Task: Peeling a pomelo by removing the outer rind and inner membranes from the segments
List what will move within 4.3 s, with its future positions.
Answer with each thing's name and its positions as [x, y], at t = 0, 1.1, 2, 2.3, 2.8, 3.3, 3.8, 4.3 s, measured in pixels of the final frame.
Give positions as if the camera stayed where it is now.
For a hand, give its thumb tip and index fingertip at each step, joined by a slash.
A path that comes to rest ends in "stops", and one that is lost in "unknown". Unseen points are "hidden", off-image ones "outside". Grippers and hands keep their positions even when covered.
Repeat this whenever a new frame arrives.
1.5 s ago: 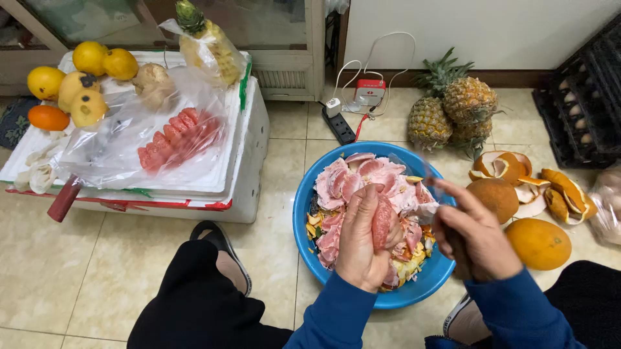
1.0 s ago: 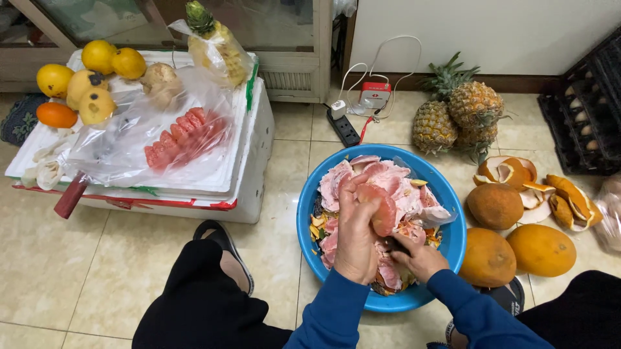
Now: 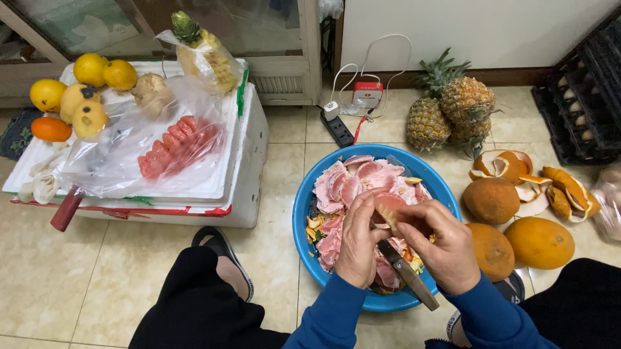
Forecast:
pink pomelo segment: [391, 210] [405, 224] [403, 243] [401, 242] [399, 238] stops
left hand: [368, 201]/[385, 189] [401, 210]/[395, 197] [397, 208]/[392, 209] [390, 206]/[393, 205] [384, 204]/[386, 206] stops
right hand: [399, 226]/[400, 216] [412, 223]/[415, 212] [404, 227]/[405, 219] [403, 226]/[403, 219] [401, 222]/[400, 222] [400, 221]/[397, 222] stops

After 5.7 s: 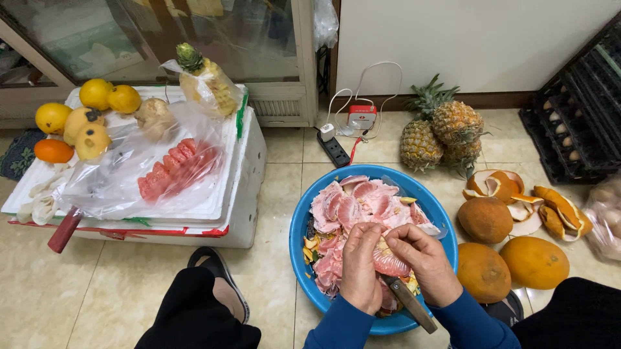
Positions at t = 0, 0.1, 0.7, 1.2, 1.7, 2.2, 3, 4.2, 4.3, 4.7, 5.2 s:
pink pomelo segment: [389, 259] [389, 259] [390, 260] [389, 260] [389, 260] [387, 259] [380, 257] [381, 269] [381, 269] [379, 268] [375, 262]

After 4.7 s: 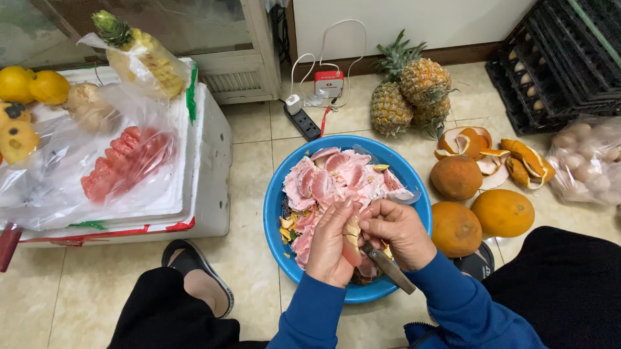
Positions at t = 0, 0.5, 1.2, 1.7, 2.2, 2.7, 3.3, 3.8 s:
pink pomelo segment: [351, 242] [348, 237] [351, 235] [348, 227] [351, 225] [352, 218] [351, 215] [354, 212]
left hand: [350, 198]/[355, 204] [335, 197]/[340, 203] [337, 196]/[342, 201] [335, 195]/[342, 196] [333, 194]/[333, 196] [353, 200]/[347, 185] [349, 201]/[348, 189] [351, 203]/[343, 187]
right hand: [359, 225]/[359, 220] [358, 221]/[357, 216] [353, 222]/[354, 218] [347, 223]/[349, 215] [354, 218]/[355, 216] [361, 215]/[362, 196] [359, 211]/[361, 205] [361, 209]/[362, 206]

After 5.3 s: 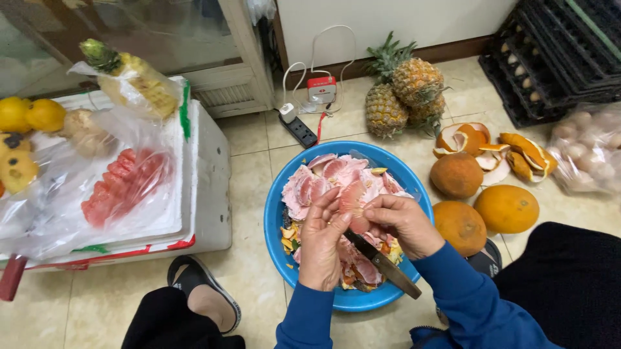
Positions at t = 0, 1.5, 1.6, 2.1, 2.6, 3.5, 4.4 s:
left hand: [351, 212]/[333, 187] [345, 213]/[330, 189] [345, 212]/[330, 188] [341, 213]/[332, 192] [339, 214]/[330, 192] [342, 215]/[332, 192] [338, 209]/[329, 189]
right hand: [368, 214]/[367, 213] [362, 227]/[362, 224] stops

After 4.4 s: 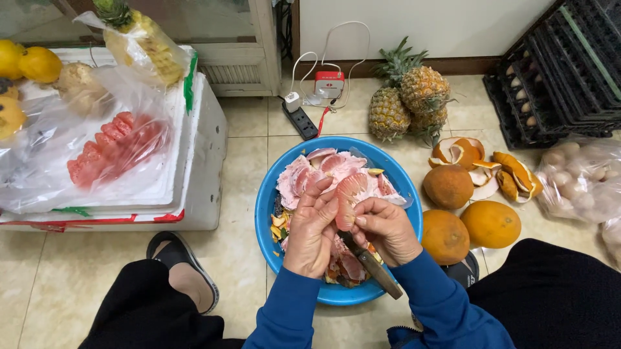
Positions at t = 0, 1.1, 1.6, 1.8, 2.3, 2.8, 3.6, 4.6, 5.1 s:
knife with dark wooden handle: [369, 263] [369, 263] [369, 263] [369, 263] [369, 263] [369, 266] [357, 242] [338, 236] [338, 236]
pink pomelo segment: [349, 199] [352, 194] [354, 194] [355, 193] [354, 193] [325, 199] [305, 197] [75, 156] [88, 161]
left hand: [335, 201]/[328, 180] [354, 214]/[338, 179] [354, 212]/[334, 177] [357, 212]/[338, 177] [353, 212]/[334, 178] [322, 199]/[333, 187] [287, 179]/[297, 174] [73, 156]/[59, 144] [80, 163]/[78, 155]
right hand: [356, 221]/[355, 214] [363, 208]/[367, 193] [363, 211]/[364, 194] [361, 216]/[364, 195] [370, 211]/[373, 193] [359, 262]/[361, 223] [366, 262]/[365, 226] unknown

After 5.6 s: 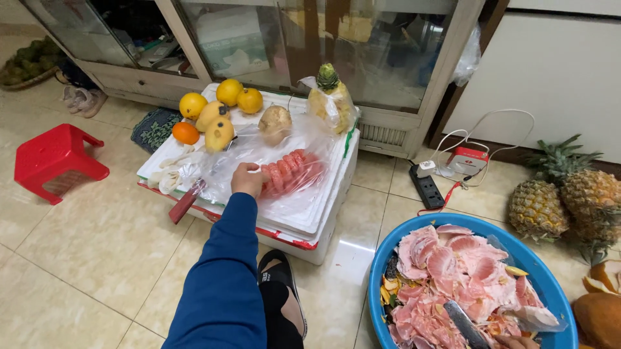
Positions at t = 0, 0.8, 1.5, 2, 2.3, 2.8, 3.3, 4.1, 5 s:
knife with dark wooden handle: [469, 327] [469, 327] outside outside [504, 338] [549, 348] outside outside outside
pomelo segment with pale membrane: [441, 264] [441, 264] [441, 264] [452, 258] [443, 257] [456, 262] [461, 296] [470, 295] [495, 298]
left hand: [268, 177]/[257, 170] [260, 173]/[257, 165] [432, 247]/[434, 237] [453, 255]/[462, 241] [436, 252]/[440, 248] [457, 249]/[451, 241] [456, 277]/[458, 281] [457, 266]/[460, 266] [485, 275]/[481, 273]
right hand: [504, 348]/[496, 335] outside/[483, 335] outside/[494, 329] outside/[489, 326] outside/[492, 331] outside/[535, 312] outside/[532, 345] outside/[526, 339] outside/[536, 327]

